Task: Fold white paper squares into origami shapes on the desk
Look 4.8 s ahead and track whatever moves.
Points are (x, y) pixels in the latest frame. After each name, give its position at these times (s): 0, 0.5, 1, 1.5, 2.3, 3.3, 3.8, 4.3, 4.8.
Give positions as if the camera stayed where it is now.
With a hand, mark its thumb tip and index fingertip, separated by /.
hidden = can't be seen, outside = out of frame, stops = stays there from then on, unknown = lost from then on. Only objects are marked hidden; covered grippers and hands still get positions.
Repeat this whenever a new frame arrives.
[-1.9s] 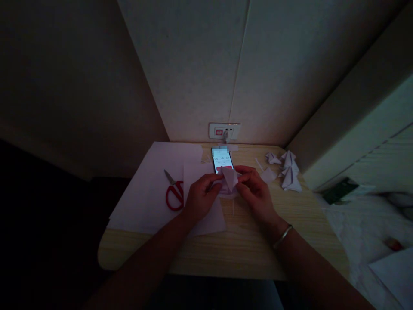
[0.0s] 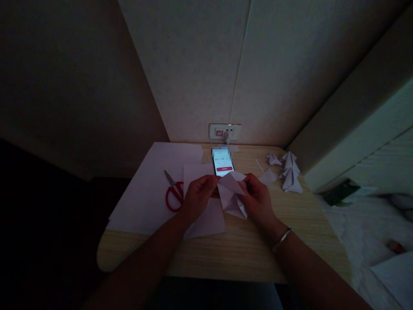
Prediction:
folded white origami paper: (232, 194) (231, 198) (226, 195) (227, 201) (222, 183) (212, 174) (212, 175) (214, 176) (223, 188)
left hand: (217, 179)/(222, 182) (223, 185)/(222, 184) (219, 182)/(218, 180) (220, 186)/(219, 183) (214, 179)/(210, 179) (209, 178)/(200, 159) (207, 177)/(200, 167) (208, 178)/(201, 171) (221, 187)/(216, 179)
right hand: (235, 185)/(236, 187) (230, 190)/(230, 184) (233, 181)/(234, 183) (229, 185)/(231, 187) (288, 173)/(281, 169) unknown

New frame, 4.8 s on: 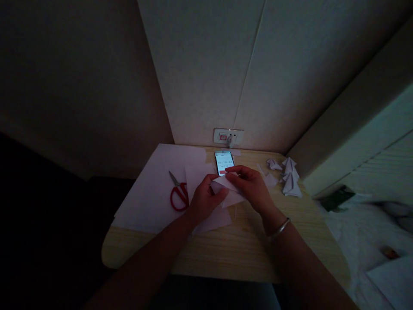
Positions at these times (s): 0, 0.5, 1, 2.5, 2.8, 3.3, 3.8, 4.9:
folded white origami paper: (228, 189) (225, 192) (227, 186) (228, 179) (229, 177) (213, 171) (208, 174) (217, 177)
left hand: (227, 188)/(221, 181) (221, 180)/(216, 179) (225, 186)/(222, 182) (225, 183)/(221, 186) (224, 181)/(220, 191) (218, 176)/(217, 177) (216, 175)/(213, 174) (217, 176)/(217, 176)
right hand: (227, 175)/(225, 173) (227, 180)/(225, 170) (230, 176)/(228, 174) (237, 169)/(237, 174) (239, 168)/(238, 172) (231, 172)/(226, 179) (224, 179)/(222, 181) (224, 185)/(225, 183)

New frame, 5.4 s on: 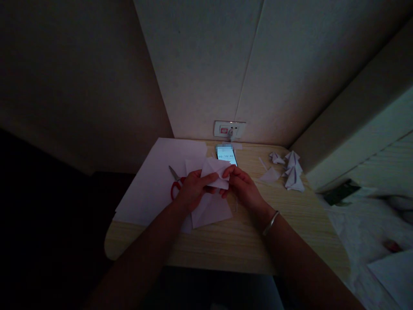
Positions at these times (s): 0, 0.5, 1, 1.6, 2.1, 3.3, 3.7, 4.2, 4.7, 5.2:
folded white origami paper: (216, 173) (212, 170) (210, 170) (213, 174) (202, 168) (218, 187) (220, 189) (221, 191) (224, 186) (211, 176)
left hand: (220, 175)/(219, 176) (218, 172)/(217, 172) (215, 170)/(215, 171) (220, 176)/(219, 175) (209, 166)/(206, 165) (224, 178)/(219, 178) (223, 179)/(219, 183) (222, 178)/(221, 183) (225, 180)/(219, 162) (209, 165)/(207, 163)
right hand: (226, 177)/(226, 177) (219, 180)/(223, 174) (220, 178)/(225, 167) (222, 175)/(225, 179) (224, 171)/(221, 178) (224, 175)/(227, 178) (225, 176)/(226, 179) (224, 177)/(226, 180) (231, 167)/(226, 171) (227, 177)/(223, 169)

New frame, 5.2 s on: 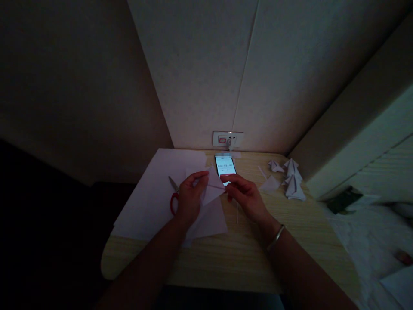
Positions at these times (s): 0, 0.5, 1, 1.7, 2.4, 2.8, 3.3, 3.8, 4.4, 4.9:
folded white origami paper: (211, 187) (215, 192) (219, 196) (219, 197) (219, 197) (220, 197) (222, 195) (220, 196) (222, 200) (223, 199)
left hand: (208, 176)/(207, 173) (216, 182)/(213, 177) (220, 185)/(219, 181) (219, 185)/(216, 178) (219, 186)/(216, 181) (219, 187)/(217, 182) (217, 182)/(214, 174) (222, 187)/(218, 182) stops
right hand: (226, 188)/(222, 179) (227, 189)/(220, 182) (225, 185)/(227, 189) (226, 183)/(229, 189) (226, 183)/(228, 188) (226, 183)/(227, 186) (229, 180)/(227, 186) (227, 181)/(226, 186) stops

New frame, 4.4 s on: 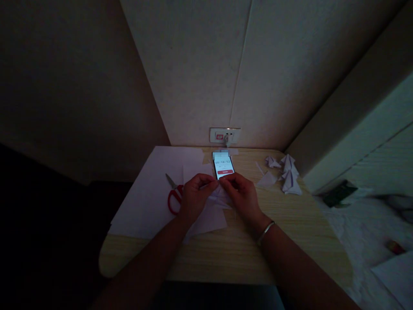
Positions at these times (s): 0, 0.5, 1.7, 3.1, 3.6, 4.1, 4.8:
left hand: (217, 182)/(214, 182) (217, 184)/(216, 181) (214, 179)/(211, 176) (218, 188)/(214, 192) (220, 191)/(220, 194) (220, 188)/(219, 189) (219, 185)/(213, 179)
right hand: (221, 181)/(220, 183) (223, 180)/(221, 180) (221, 182)/(219, 175) (223, 180)/(223, 177) stops

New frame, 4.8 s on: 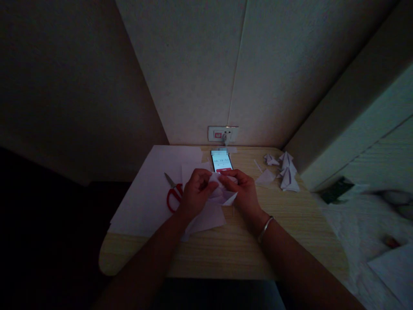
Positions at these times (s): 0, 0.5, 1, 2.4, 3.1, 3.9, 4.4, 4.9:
left hand: (217, 183)/(211, 177) (212, 178)/(209, 181) (213, 179)/(206, 178) (213, 181)/(215, 175) (213, 178)/(209, 171) (208, 176)/(205, 178) (214, 182)/(211, 178) (211, 180)/(211, 179)
right hand: (221, 178)/(221, 175) (220, 178)/(220, 174) (220, 178)/(220, 175) (220, 178)/(220, 174) (215, 185)/(220, 166) (212, 187)/(216, 171) (213, 188)/(216, 169) (215, 189)/(217, 170)

